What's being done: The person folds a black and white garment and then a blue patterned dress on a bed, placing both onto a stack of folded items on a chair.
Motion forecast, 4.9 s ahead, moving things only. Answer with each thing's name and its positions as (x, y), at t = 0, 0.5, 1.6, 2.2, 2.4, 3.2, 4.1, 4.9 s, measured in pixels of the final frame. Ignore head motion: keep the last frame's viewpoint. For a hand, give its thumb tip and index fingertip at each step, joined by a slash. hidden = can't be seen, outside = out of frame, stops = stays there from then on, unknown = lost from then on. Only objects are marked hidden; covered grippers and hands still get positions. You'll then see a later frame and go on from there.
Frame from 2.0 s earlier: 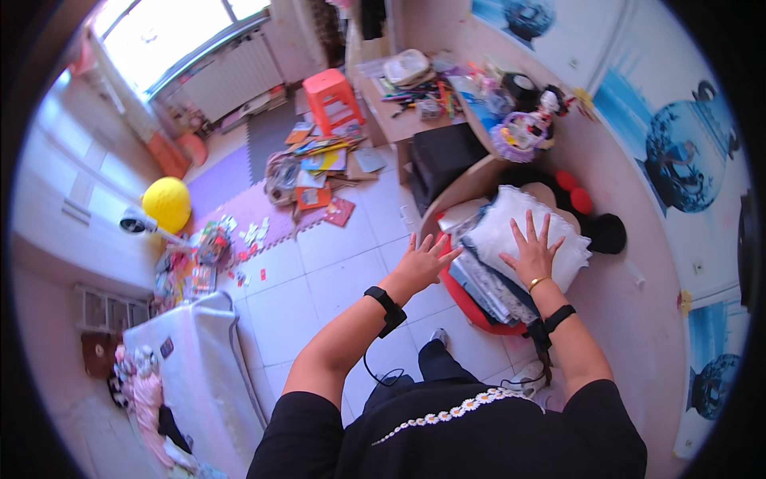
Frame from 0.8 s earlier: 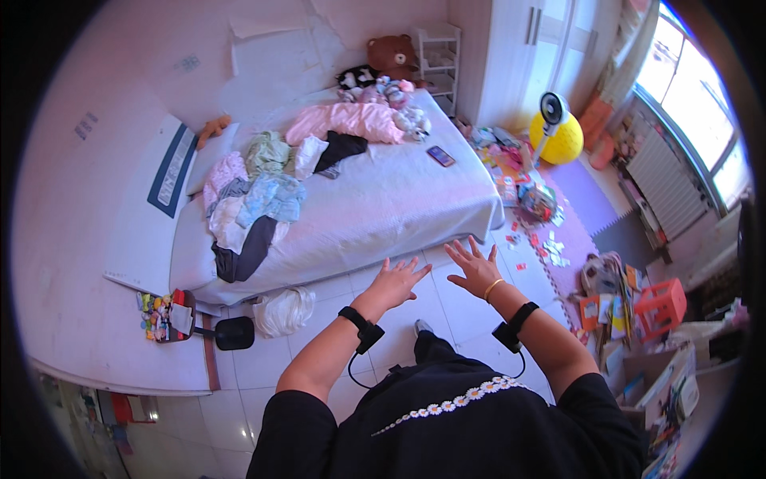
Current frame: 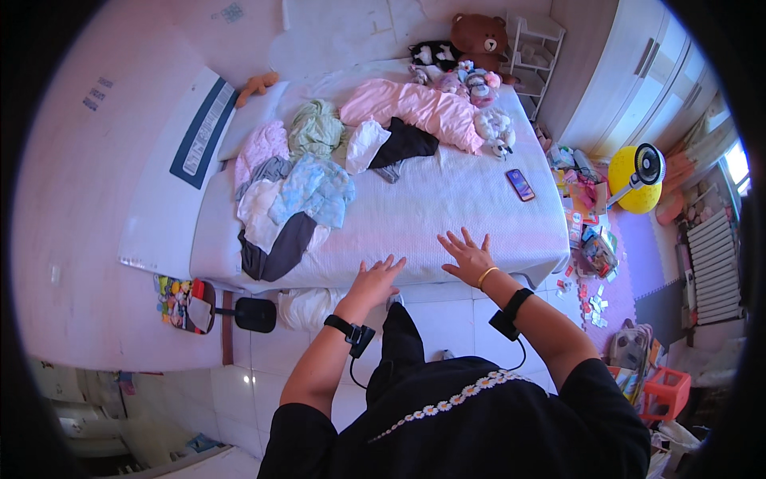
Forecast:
black and white dress with checked bodice: (388, 144) (388, 144) (388, 144) (388, 144) (391, 145) (403, 165) (407, 156) (414, 153)
left hand: (394, 303)/(402, 268) (357, 248)/(368, 220) (371, 219)/(376, 203) (383, 191)/(388, 181) (386, 185)/(388, 181) (409, 225)/(410, 221) (404, 197)/(404, 187) (398, 202)/(399, 187)
right hand: (439, 279)/(436, 247) (412, 230)/(415, 205) (429, 212)/(434, 197) (424, 221)/(430, 208) (422, 224)/(427, 212) (422, 247)/(423, 230) (442, 221)/(431, 211) (447, 160)/(440, 154)

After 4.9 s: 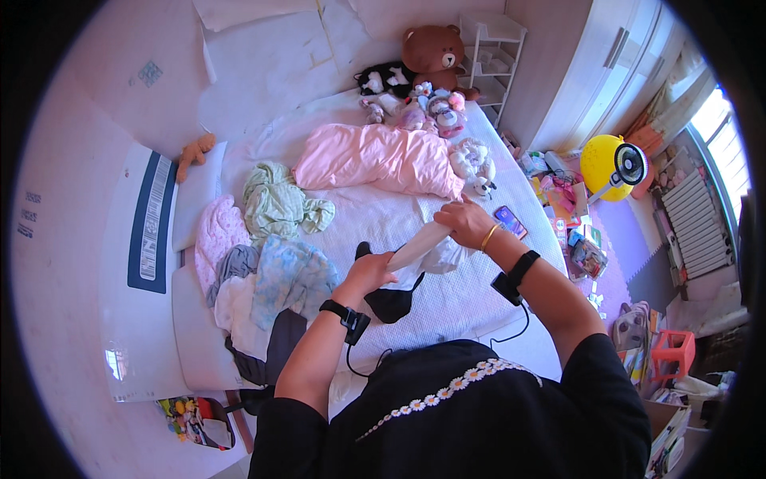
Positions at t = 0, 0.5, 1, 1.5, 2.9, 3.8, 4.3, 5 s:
black and white dress with checked bodice: (416, 257) (415, 225) (367, 203) (370, 225) (373, 259) (378, 254) (376, 264) (387, 283)
left hand: (394, 290)/(390, 270) (331, 256)/(326, 251) (269, 208)/(273, 198) (307, 284)/(308, 282) (363, 284)/(367, 271) (375, 315)/(387, 313) (344, 353)/(345, 355) (359, 407)/(360, 406)
right hand: (444, 237)/(435, 231) (490, 181)/(485, 173) (460, 166)/(456, 162) (457, 231)/(457, 233) (420, 282)/(419, 269) (461, 281)/(451, 270) (456, 314)/(453, 312) (476, 324)/(475, 325)

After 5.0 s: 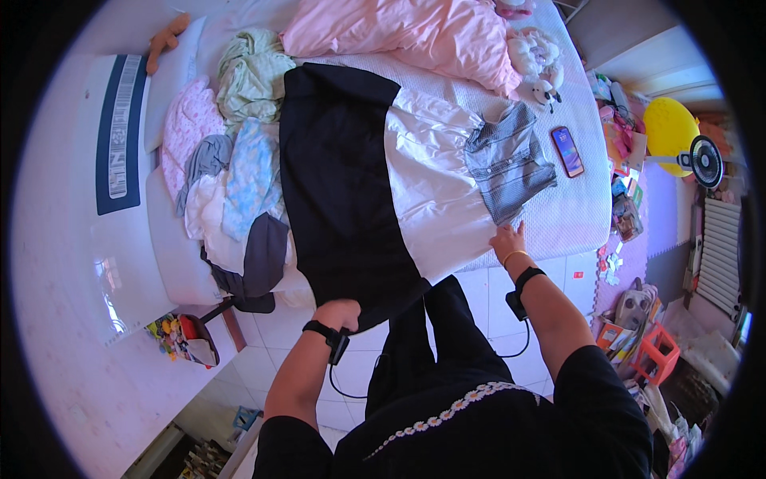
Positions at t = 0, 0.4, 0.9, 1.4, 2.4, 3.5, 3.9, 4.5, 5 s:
black and white dress with checked bodice: (395, 186) (389, 170) (387, 165) (387, 165) (387, 165) (387, 165) (387, 165) (390, 161) (392, 171)
left hand: (345, 333)/(347, 328) (318, 216)/(316, 219) (343, 231)/(342, 210) (344, 274)/(327, 250) (325, 257)/(309, 240) (329, 249)/(327, 235) (340, 163)/(342, 158) (377, 130)/(387, 121) (336, 148)/(335, 149)
right hand: (493, 251)/(492, 251) (497, 234)/(496, 235) (489, 220)/(480, 197) (498, 242)/(478, 216) (492, 237)/(474, 212) (495, 221)/(484, 204) (476, 183)/(474, 160) (450, 179)/(444, 172) (477, 171)/(468, 165)

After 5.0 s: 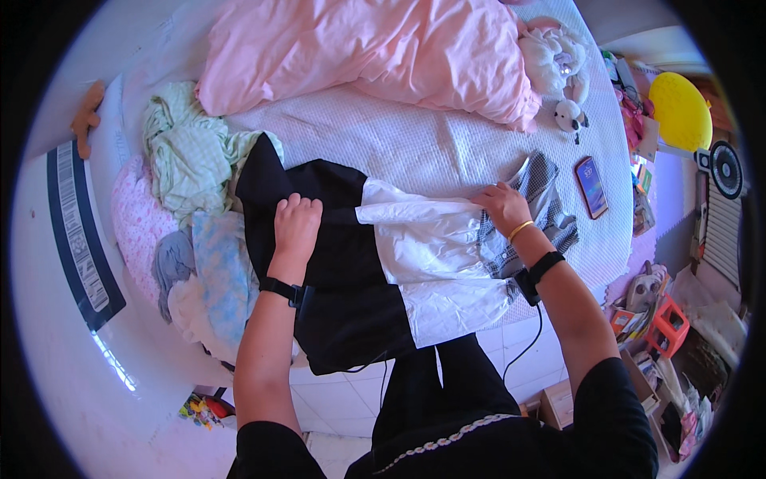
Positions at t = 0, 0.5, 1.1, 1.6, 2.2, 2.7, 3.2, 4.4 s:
black and white dress with checked bodice: (383, 257) (387, 275) (399, 282) (398, 279) (395, 287) (395, 278) (393, 273) (404, 297)
left hand: (307, 222)/(307, 223) (287, 307)/(287, 305) (328, 345)/(330, 328) (346, 341)/(352, 335) (314, 248)/(318, 229) (307, 235)/(306, 236) (292, 244)/(287, 237) (346, 328)/(346, 325)
right hand: (483, 214)/(472, 207) (504, 207)/(498, 203) (514, 230)/(502, 219) (498, 247)/(484, 231) (512, 202)/(500, 192) (539, 192)/(536, 189) (439, 253)/(425, 226) (420, 288)/(400, 261)

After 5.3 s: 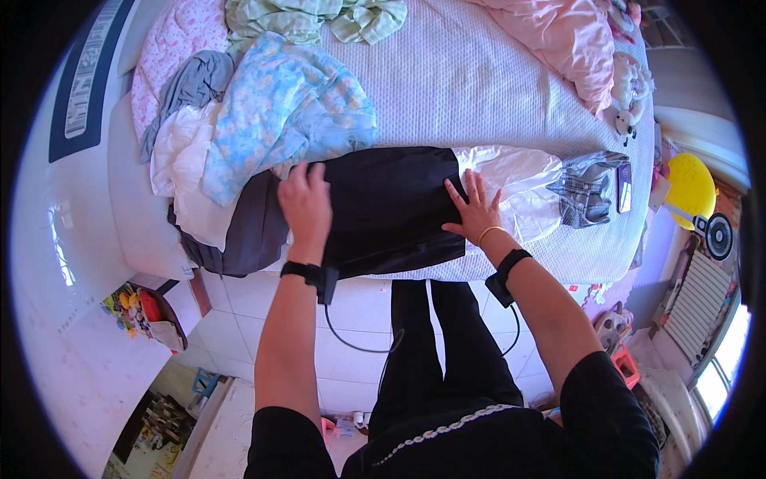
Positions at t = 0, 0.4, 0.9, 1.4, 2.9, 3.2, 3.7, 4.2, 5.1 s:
black and white dress with checked bodice: (455, 204) (455, 204) (455, 204) (455, 204) (462, 199) (451, 202) (457, 195) (502, 204) (404, 219)
left hand: (321, 198)/(318, 178) (333, 236)/(350, 212) (358, 229)/(359, 198) (379, 223)/(384, 188) (402, 212)/(424, 197) (407, 208)/(431, 194) (421, 213)/(441, 203) (477, 226)/(482, 191) (347, 232)/(361, 198)
right hand: (439, 236)/(442, 190) (429, 241)/(427, 201) (466, 214)/(478, 175) (517, 199)/(529, 174) (579, 195)/(580, 197) (573, 192)/(593, 196) (600, 199)/(603, 195) (583, 207)/(586, 188) (429, 229)/(420, 207)

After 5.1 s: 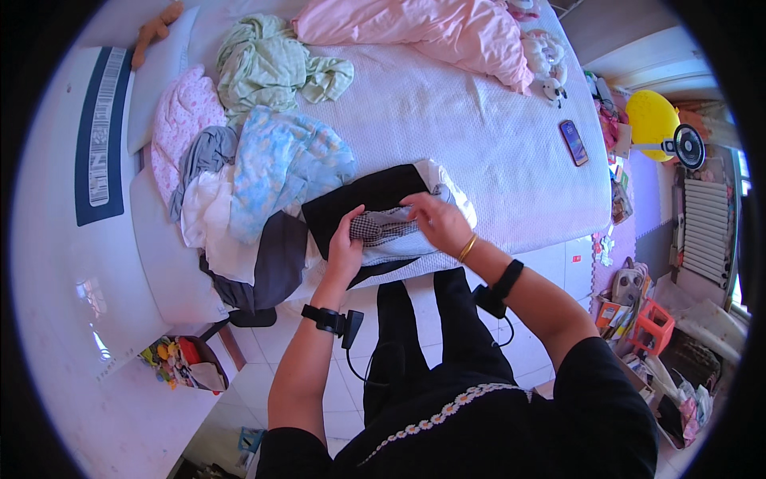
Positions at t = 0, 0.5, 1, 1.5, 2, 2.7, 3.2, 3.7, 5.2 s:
black and white dress with checked bodice: (393, 223) (380, 232) (385, 235) (397, 233) (390, 228) stops
left hand: (355, 248)/(360, 218) (335, 261)/(331, 247) (328, 258)/(326, 254) (322, 253)/(314, 241) (397, 246)/(376, 219) (387, 270)/(367, 242) (390, 289)/(376, 262) (405, 245)/(392, 216) (357, 278)/(342, 275)
right hand: (415, 227)/(403, 212) (431, 210)/(408, 198) (444, 205)/(445, 200) (452, 200)/(445, 179) (410, 247)/(403, 212) (470, 260)/(459, 219) (476, 243)/(454, 229) (424, 234)/(415, 192) unknown

